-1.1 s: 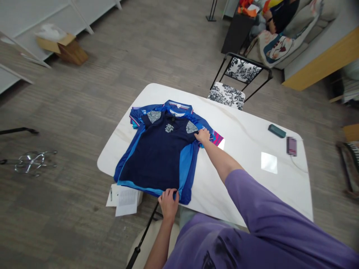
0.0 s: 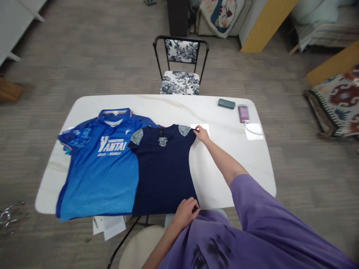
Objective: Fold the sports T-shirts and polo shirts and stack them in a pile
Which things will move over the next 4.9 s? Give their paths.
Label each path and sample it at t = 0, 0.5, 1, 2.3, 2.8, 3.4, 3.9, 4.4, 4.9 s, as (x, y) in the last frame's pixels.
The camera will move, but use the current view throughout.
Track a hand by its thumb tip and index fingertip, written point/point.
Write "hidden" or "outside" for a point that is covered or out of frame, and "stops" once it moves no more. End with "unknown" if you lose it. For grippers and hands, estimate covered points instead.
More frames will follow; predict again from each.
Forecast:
navy T-shirt with patterned shoulders: (164, 170) (215, 159) (210, 156) (206, 154) (207, 154) (207, 153) (213, 156) stops
left hand: (198, 211)/(199, 211) (229, 160)/(227, 156) (201, 126)/(195, 119) (205, 186)/(202, 174) (179, 129)/(175, 125) (179, 126)/(177, 125) (196, 120)/(194, 116) unknown
right hand: (195, 132)/(196, 131) (234, 134)/(233, 130) (218, 127)/(223, 118) (229, 181)/(235, 172) (202, 191)/(205, 187) (185, 189)/(185, 187) (200, 192)/(199, 188) (212, 190)/(213, 185) (202, 185)/(211, 179)

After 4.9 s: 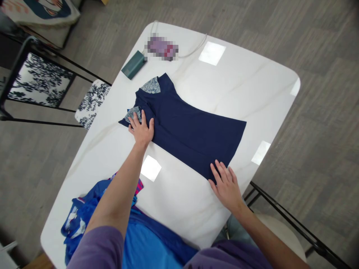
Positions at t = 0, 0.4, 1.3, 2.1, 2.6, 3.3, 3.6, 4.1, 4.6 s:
navy T-shirt with patterned shoulders: (185, 134) (190, 133) (197, 135) (183, 143) (178, 141) (181, 142) (182, 147) (215, 189) (179, 146)
left hand: (153, 121)/(144, 113) (160, 94)/(156, 92) (150, 75)/(154, 80) (132, 118)/(130, 117) (160, 112)/(149, 102) (215, 188)/(215, 191) (229, 199)/(228, 208) outside (152, 151)/(150, 153)
right hand: (212, 180)/(211, 165) (244, 141)/(249, 132) (248, 132)/(250, 131) (222, 171)/(221, 170) (214, 162)/(210, 146) (236, 155)/(235, 150) (250, 167)/(248, 163) (333, 232)/(313, 211) (165, 120)/(168, 110)

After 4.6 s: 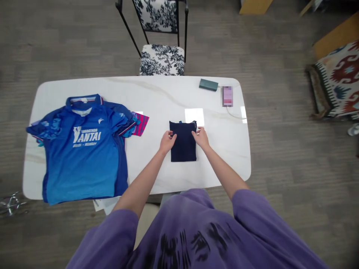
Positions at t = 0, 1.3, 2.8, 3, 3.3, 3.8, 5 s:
navy T-shirt with patterned shoulders: (183, 143) (186, 155) (231, 145) (227, 143) stops
blue Yantai Marathon T-shirt: (83, 151) (83, 151) (83, 151) (83, 151) (83, 151) (90, 154) (173, 144)
left hand: (176, 135)/(173, 133) (184, 143)/(181, 143) (142, 204)/(139, 207) (119, 200)/(117, 201) (103, 193)/(102, 191) (93, 200)/(98, 197) (199, 182)/(200, 181)
right hand: (193, 131)/(199, 128) (199, 141)/(201, 141) (226, 146)/(228, 138) (204, 156)/(204, 154) (143, 152)/(147, 153) unknown

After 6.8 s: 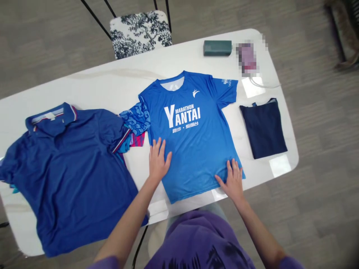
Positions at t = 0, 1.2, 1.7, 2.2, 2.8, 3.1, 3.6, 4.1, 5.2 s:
blue Yantai Marathon T-shirt: (191, 138) (193, 139) (194, 135) (192, 134) (196, 133) (199, 138) stops
left hand: (172, 154)/(165, 139) (142, 123)/(134, 110) (131, 118)/(122, 118) unknown
right hand: (218, 174)/(230, 160) (212, 159)/(222, 146) (174, 196)/(174, 186) (175, 198)/(173, 197) (192, 203)/(188, 195) (202, 195)/(203, 187) (205, 193)/(207, 183) (200, 190)/(203, 180) (197, 105)/(202, 95)

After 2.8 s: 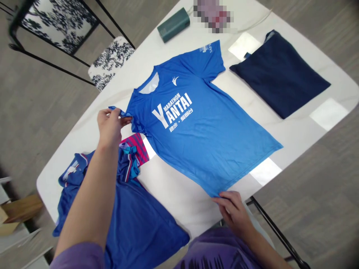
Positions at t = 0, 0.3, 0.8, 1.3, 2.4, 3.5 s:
blue Yantai Marathon T-shirt: (199, 125) (208, 126) (212, 124) (211, 122) (198, 124) (210, 117)
left hand: (119, 110)/(113, 112) (156, 80)/(153, 81) (175, 77)/(172, 80) (188, 101)/(181, 85) (175, 113)/(158, 100) (193, 88)/(189, 74)
right hand: (223, 206)/(213, 199) (232, 191)/(228, 182) (236, 188)/(232, 175) (228, 186)/(226, 173) (175, 94)/(177, 81) (214, 197)/(210, 180)

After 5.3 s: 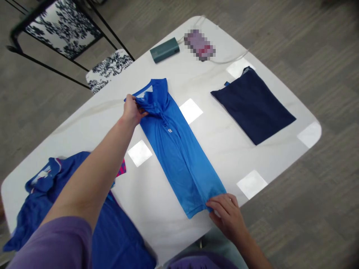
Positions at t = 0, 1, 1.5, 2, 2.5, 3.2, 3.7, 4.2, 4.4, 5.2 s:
blue Yantai Marathon T-shirt: (177, 148) (170, 146) (167, 144) (169, 147) (175, 160) (170, 182) outside (146, 150) (158, 142) (183, 187)
left hand: (139, 91)/(142, 100) (153, 126)/(148, 110) (168, 98)/(166, 89) (171, 96)/(166, 83) (171, 205)/(170, 199) (190, 244)/(185, 249) outside (99, 129)/(109, 135) (140, 144)/(134, 147) (158, 203)/(152, 199)
right hand: (215, 209)/(206, 206) (196, 189)/(197, 171) (197, 184)/(194, 169) (195, 189)/(194, 169) (215, 193)/(211, 176) (233, 239)/(228, 226) unknown

